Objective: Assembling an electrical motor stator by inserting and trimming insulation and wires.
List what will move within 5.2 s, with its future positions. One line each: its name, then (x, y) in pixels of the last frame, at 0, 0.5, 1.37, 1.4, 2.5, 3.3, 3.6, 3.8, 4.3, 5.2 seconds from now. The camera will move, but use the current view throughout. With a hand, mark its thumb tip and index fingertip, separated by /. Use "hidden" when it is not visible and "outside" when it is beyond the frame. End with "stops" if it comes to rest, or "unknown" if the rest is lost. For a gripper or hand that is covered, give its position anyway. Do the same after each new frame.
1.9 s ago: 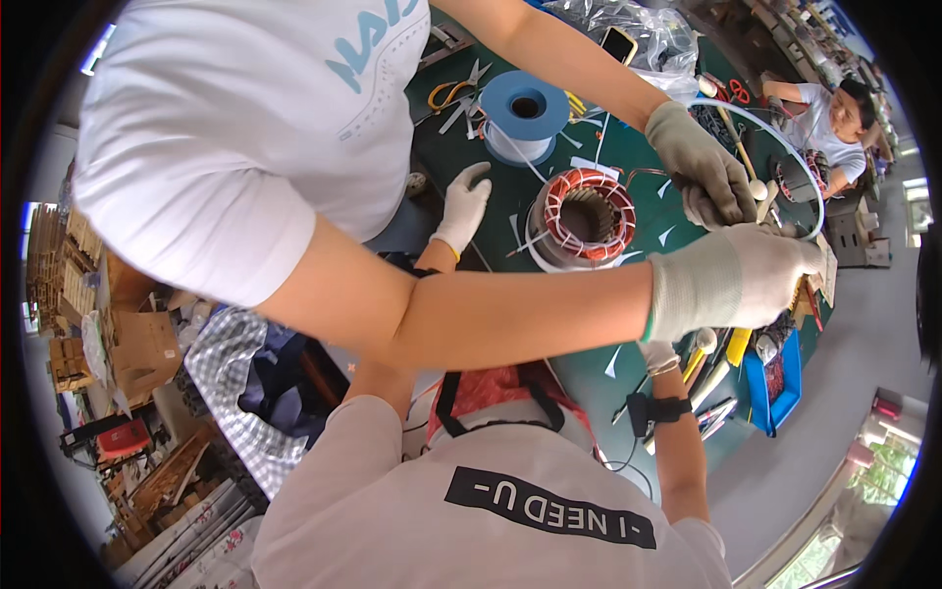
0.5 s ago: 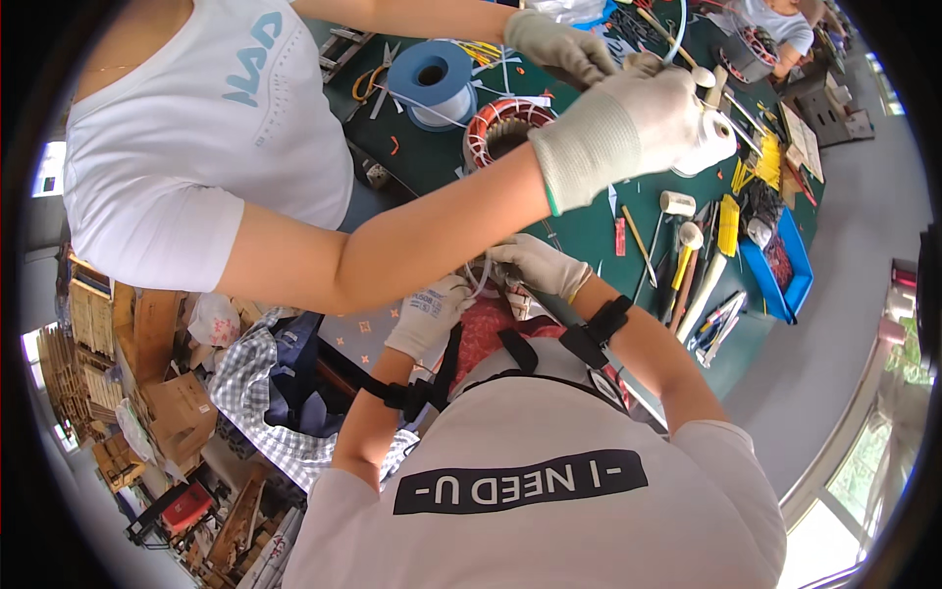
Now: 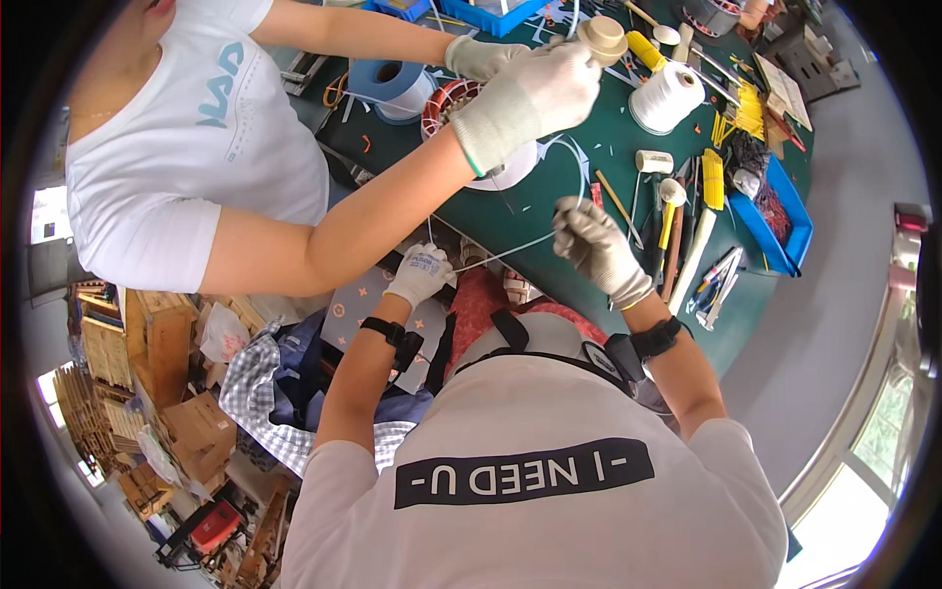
white insulation sleeving: (508, 252) (533, 237) (480, 212) (479, 211) (483, 213) (477, 224) (475, 215) (486, 238) (513, 230) (336, 187)
left hand: (446, 273)/(443, 274) (488, 176)/(498, 177) (480, 217)/(484, 221) (479, 219)/(483, 221) (479, 223)/(485, 224) (471, 238)/(480, 238) (470, 233)/(476, 233) (472, 257)/(468, 257) (491, 256)/(490, 257) (327, 225)/(335, 225)
right hand: (577, 209)/(557, 203) (550, 202)/(549, 179) (484, 198)/(481, 190) (483, 196)/(481, 190) (488, 177)/(484, 179) (484, 165)/(480, 167) (484, 165)/(482, 165) (533, 193)/(533, 195) (566, 266)/(564, 254) (356, 107)/(354, 109)

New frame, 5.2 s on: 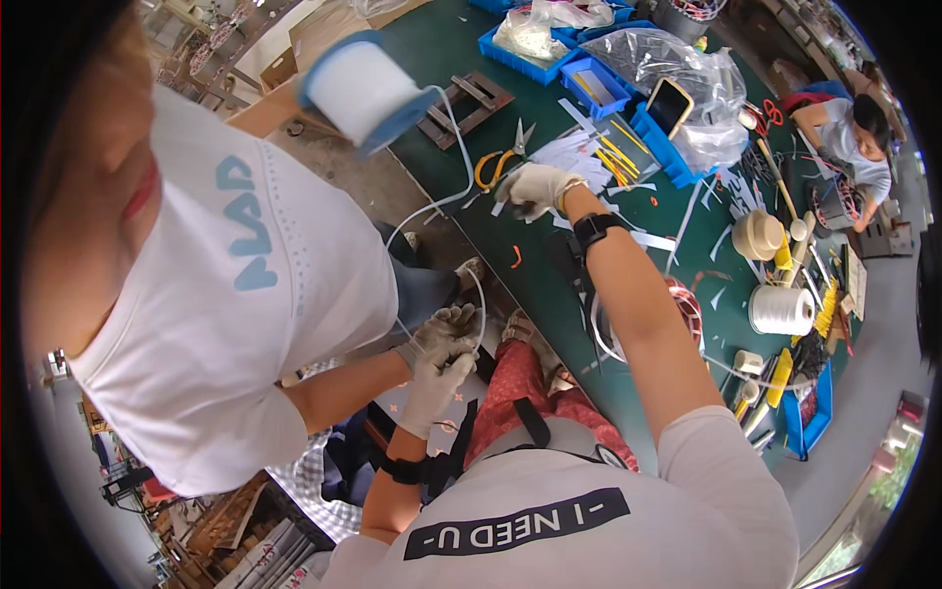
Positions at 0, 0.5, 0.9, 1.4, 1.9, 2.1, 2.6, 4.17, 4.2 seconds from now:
white insulation sleeving: (483, 312) (484, 163) (527, 156) (539, 167) (541, 162) (542, 123) hidden (750, 415) (751, 415)
yellow-handled scissors: (505, 159) (521, 165) (514, 231) (517, 232) (529, 226) (540, 212) (681, 266) hidden hidden
left hand: (465, 357)/(471, 357) (457, 198)/(459, 199) (501, 170)/(498, 174) (510, 187)/(505, 192) (520, 143)/(521, 142) (525, 135)/(522, 130) (695, 390)/(709, 383) (697, 388)/(700, 384) (697, 389)/(701, 384)
right hand: (517, 207)/(509, 203) (515, 183)/(540, 178) (500, 221)/(522, 234) (501, 220)/(526, 239) (525, 244)/(542, 232) (528, 245)/(547, 234) (750, 406)/(748, 386) (738, 406)/(729, 402) (739, 405)/(730, 401)

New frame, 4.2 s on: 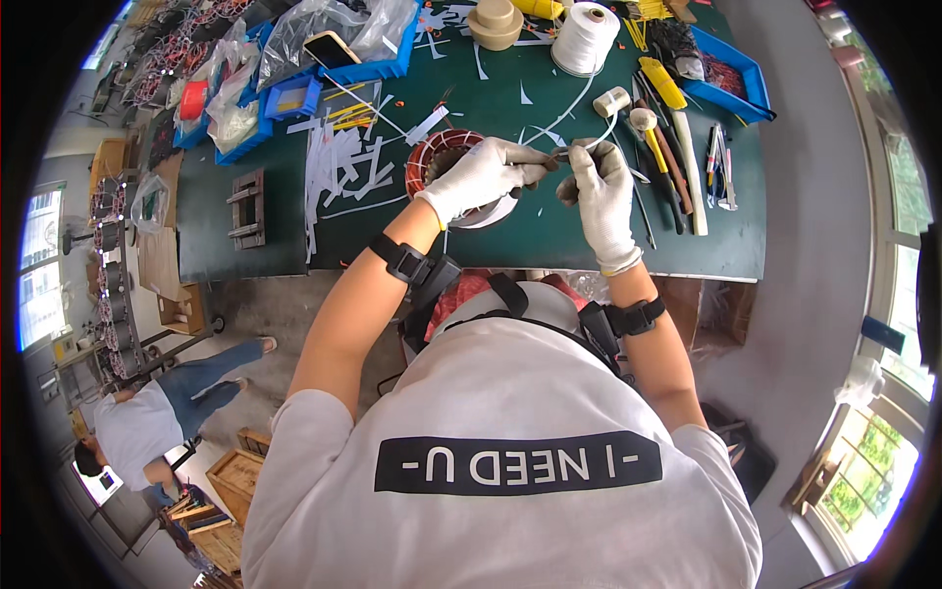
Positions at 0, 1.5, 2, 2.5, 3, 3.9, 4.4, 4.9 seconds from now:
motor stator with copper windings: (449, 174) (457, 173) (462, 166) (462, 166) (462, 166) (463, 166) (482, 172) (414, 165)
white insulation sleeving: (593, 141) (498, 212) (427, 261) stops
red lead wire: hidden hidden hidden hidden hidden (213, 116) (172, 129) (165, 139)
left hand: (541, 177)/(549, 169) (487, 221)/(463, 203) (412, 233)/(383, 181) (461, 246)/(430, 217) (405, 173)/(412, 175) (218, 128)/(217, 130) (149, 162)/(152, 160) (86, 186)/(89, 176)
right hand: (578, 147)/(574, 153) (499, 200)/(504, 194) (573, 191)/(572, 175) (517, 209)/(533, 213) (546, 214)/(537, 204) (487, 250)/(482, 185) (487, 255)/(506, 201) (450, 249)/(458, 170)

